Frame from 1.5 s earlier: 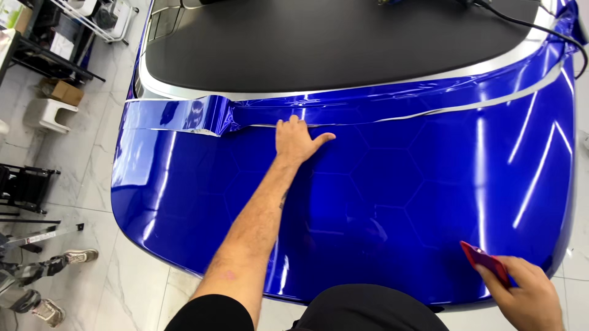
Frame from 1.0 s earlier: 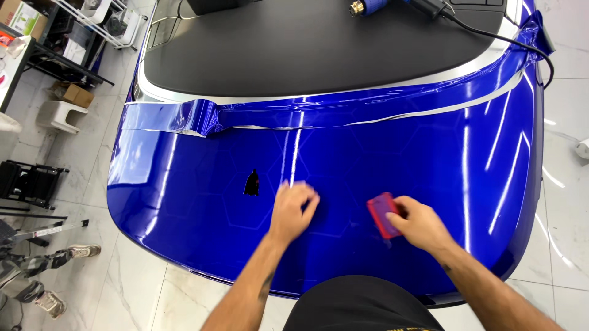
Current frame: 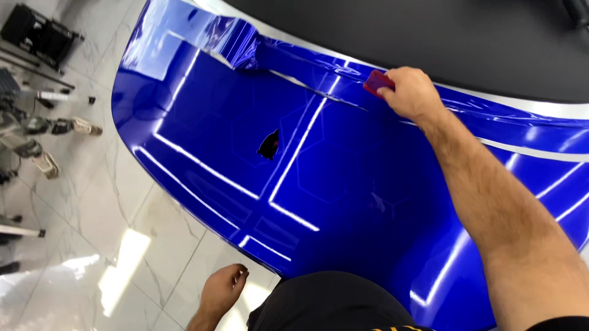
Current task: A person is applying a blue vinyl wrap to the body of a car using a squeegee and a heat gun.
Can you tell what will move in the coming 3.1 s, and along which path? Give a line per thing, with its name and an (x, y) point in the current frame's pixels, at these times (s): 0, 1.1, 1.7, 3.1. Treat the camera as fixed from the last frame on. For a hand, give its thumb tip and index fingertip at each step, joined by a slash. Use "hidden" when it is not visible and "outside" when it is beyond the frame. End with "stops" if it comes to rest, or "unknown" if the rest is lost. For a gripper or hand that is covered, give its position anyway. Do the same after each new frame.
red and purple squeegee: (379, 85) (357, 90) (350, 85) (357, 209)
left hand: (244, 274)/(245, 275) (223, 283)/(223, 283) (219, 295)/(217, 295) (353, 130)/(337, 96)
right hand: (380, 90)/(387, 88) (355, 93)/(367, 87) (350, 90)/(363, 85) (357, 218)/(364, 208)

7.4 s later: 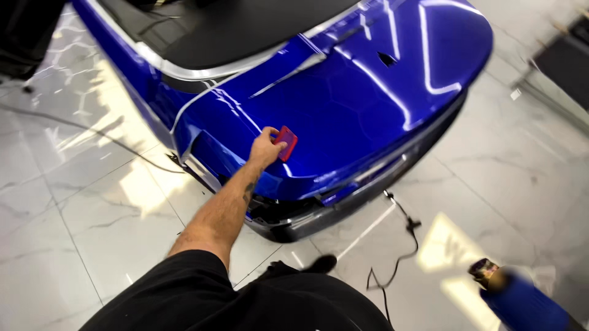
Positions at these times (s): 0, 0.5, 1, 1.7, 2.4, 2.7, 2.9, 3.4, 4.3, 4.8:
red and purple squeegee: (285, 143) (295, 134) (295, 124) stops
blue and black heat gun: hidden hidden (310, 258) (138, 54) (121, 38) (123, 16) (118, 5) (141, 40) (128, 45) (151, 43)
left hand: (285, 145)/(279, 134) (294, 135)/(294, 122) (267, 147)/(267, 145) (142, 86)/(172, 111) (106, 53)/(128, 83) (110, 33)/(135, 54) (106, 21)/(142, 53) (138, 58)/(167, 80) (142, 65)/(170, 80) (153, 61)/(175, 76)

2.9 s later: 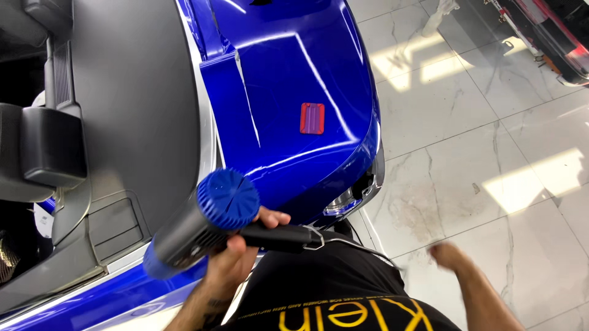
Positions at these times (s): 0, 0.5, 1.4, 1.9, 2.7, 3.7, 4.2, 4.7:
blue and black heat gun: (201, 227) (270, 185) (263, 210) (206, 224) (201, 230) hidden hidden outside
black extension cord: outside outside outside outside hidden (377, 295) (305, 322) (200, 304)
left hand: (237, 244)/(266, 221) (279, 223)/(288, 209) (293, 221)/(298, 202) (257, 219)/(274, 203) (197, 307)/(208, 276) unknown
right hand: (431, 250)/(434, 257) (347, 85)/(353, 65) unknown

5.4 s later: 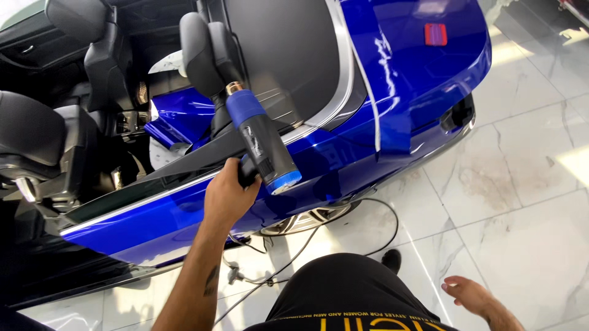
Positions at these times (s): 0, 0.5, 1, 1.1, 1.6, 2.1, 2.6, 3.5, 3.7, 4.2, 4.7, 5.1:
blue and black heat gun: (262, 143) (280, 76) (265, 60) (266, 61) (281, 60) (286, 53) stops
blue vinyl wrap strip: (377, 64) (377, 64) (377, 64) (377, 64) (377, 64) (377, 64) (365, 63) (363, 68) (357, 71) (359, 69) (358, 76) (369, 87)
left hand: (256, 178)/(242, 173) (277, 106)/(260, 99) (270, 89)/(251, 87) (273, 88)/(253, 87) (277, 93)/(267, 81) (293, 91)/(277, 83) (385, 128)/(372, 133) (378, 94)/(369, 96) (373, 95)/(370, 100) (379, 81)/(371, 91) (375, 99)/(360, 100) (387, 122)/(385, 123)
right hand: (444, 285)/(446, 284) (519, 257)/(523, 256) unknown

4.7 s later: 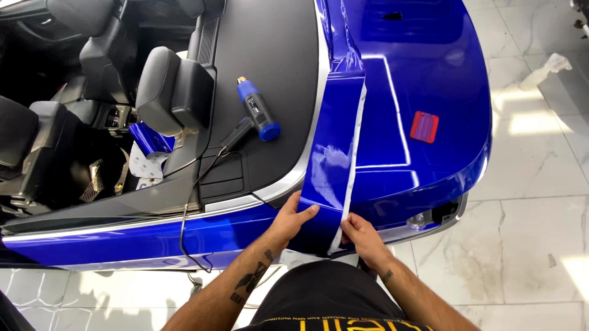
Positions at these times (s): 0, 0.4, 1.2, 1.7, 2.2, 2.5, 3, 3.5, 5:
blue vinyl wrap strip: (333, 147) (338, 167) (352, 175) (351, 175) (353, 142) (360, 151) (355, 129) (353, 123) (343, 132)
left hand: (319, 204)/(311, 192) (320, 239)/(322, 235) (356, 279)/(346, 271) (357, 286)/(349, 276) (325, 189)/(328, 194) (356, 147)/(351, 151) (361, 153)/(356, 158) (369, 131)/(363, 145) (346, 100)/(345, 115)
right hand: (340, 219)/(340, 230) (345, 271)/(343, 277) (381, 264)/(366, 278) (379, 203)/(373, 204) (374, 200)/(369, 201) (376, 206)/(369, 209) (367, 108)/(372, 121) (362, 98)/(359, 110) (356, 112)/(356, 121)

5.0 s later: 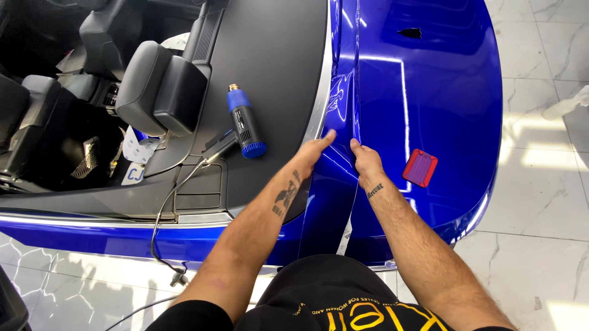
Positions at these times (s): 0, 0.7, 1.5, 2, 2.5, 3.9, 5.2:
blue and black heat gun: (245, 123) (245, 123) (247, 119) (218, 97) (540, 9) (340, 33) (341, 17)
blue vinyl wrap strip: (337, 152) (343, 147) (350, 139) (343, 144) (351, 146) (344, 136) (346, 134)
left hand: (336, 131)/(335, 142) (349, 144)/(342, 150) (348, 159)/(343, 159) (342, 160)/(337, 163) (349, 158)/(350, 167) (342, 147)/(341, 157) (346, 147)/(341, 159)
right hand: (351, 137)/(350, 145) (354, 133)/(353, 147) (213, 131)/(218, 152) (206, 140)/(215, 128) outside (353, 49)/(371, 49) (337, 38)/(351, 38)

